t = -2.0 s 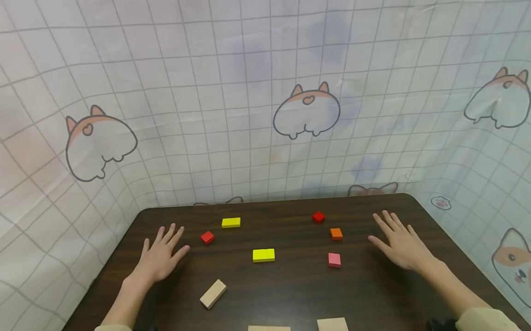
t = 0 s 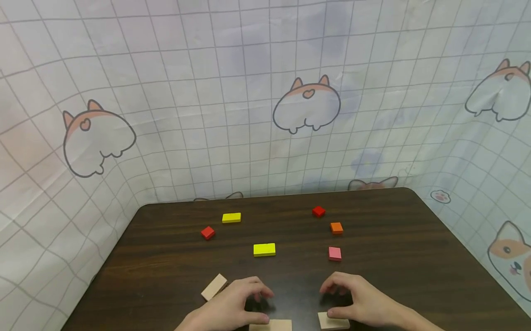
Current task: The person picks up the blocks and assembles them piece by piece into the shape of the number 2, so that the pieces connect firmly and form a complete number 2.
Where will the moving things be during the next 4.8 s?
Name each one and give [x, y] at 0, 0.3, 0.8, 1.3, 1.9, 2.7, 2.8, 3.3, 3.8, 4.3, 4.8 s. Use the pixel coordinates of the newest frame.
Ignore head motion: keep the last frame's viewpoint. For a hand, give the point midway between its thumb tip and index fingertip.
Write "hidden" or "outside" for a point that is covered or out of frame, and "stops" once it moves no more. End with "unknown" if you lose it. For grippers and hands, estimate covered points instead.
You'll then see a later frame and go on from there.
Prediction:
short plain wooden block: [334, 320] [334, 320] [334, 320] [333, 319] [328, 311] [303, 290] [300, 288] [295, 289] stops
left hand: [271, 302] [272, 310] [274, 318] [273, 320] [273, 321] [273, 319] [273, 319] [274, 320] [274, 316] [273, 319] [270, 315]
right hand: [321, 296] [320, 301] [323, 309] [323, 315] [319, 308] [293, 286] [291, 285] [286, 285] stops

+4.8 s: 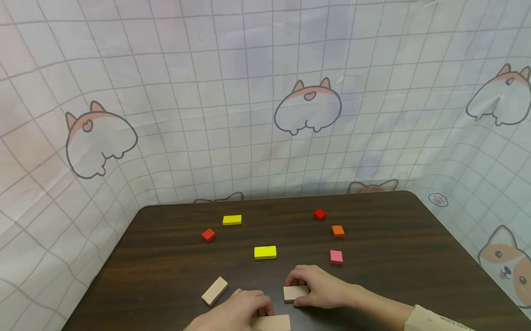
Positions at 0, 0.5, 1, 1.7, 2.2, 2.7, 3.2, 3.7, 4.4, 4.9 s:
long plain wooden block: [270, 324] [266, 309] [266, 297] [265, 289] [265, 294] stops
left hand: [271, 319] [267, 305] [265, 294] [265, 287] [266, 291] [266, 293] [266, 292] [267, 291] [267, 291] [257, 276]

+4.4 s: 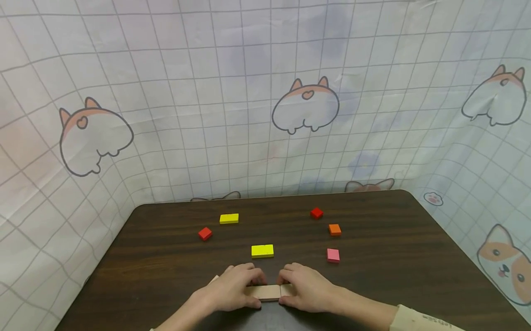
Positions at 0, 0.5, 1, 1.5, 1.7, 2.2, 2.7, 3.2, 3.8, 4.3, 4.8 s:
plain wooden block: [212, 287] [212, 287] [212, 287] [212, 287] [213, 287] [212, 288] [213, 287] [222, 276] [240, 268] [251, 265] [257, 267]
left hand: [264, 290] [254, 275] [233, 269] [220, 273] [219, 276] [220, 280] [221, 280] [230, 269] [247, 262] [257, 260] [262, 261]

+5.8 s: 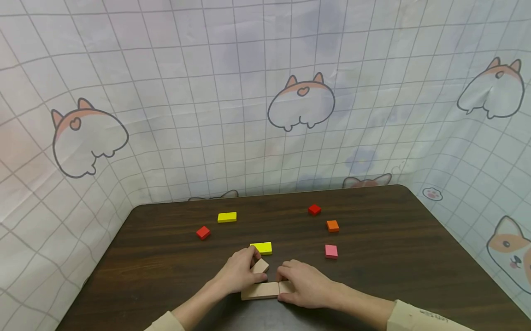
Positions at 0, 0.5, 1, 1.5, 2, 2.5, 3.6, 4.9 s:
left hand: [263, 265] [262, 265] [260, 267] [259, 272] [257, 274] unknown
right hand: [277, 287] [277, 287] [276, 287] [276, 287] [276, 287] [273, 282] [270, 244] [263, 246]

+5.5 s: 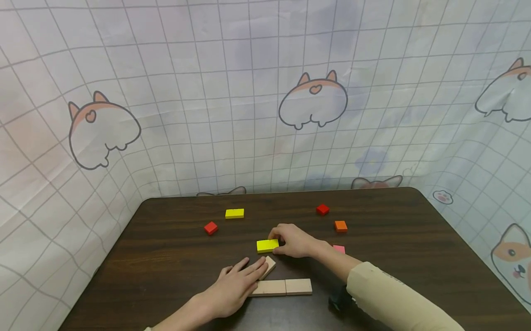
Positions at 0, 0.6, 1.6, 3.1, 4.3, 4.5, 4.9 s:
yellow rectangular block: [268, 246] [272, 242] [279, 247] [280, 252] stops
right hand: [270, 243] [275, 239] [281, 243] [280, 247] [305, 248] [312, 247] [324, 245]

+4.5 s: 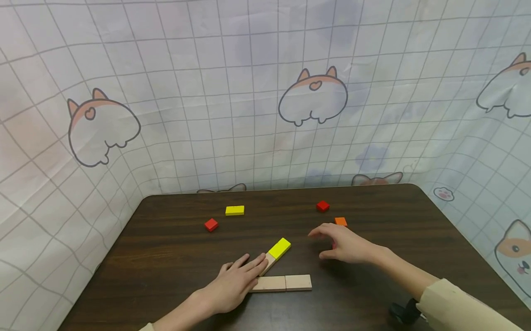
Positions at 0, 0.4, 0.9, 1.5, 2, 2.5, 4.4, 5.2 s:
pink square block: hidden [338, 247] [338, 247] [338, 248] [338, 248] [336, 246] [309, 228] [298, 229]
right hand: [312, 243] [323, 241] [332, 243] [334, 245] [334, 245] [332, 243] [307, 227] [297, 227]

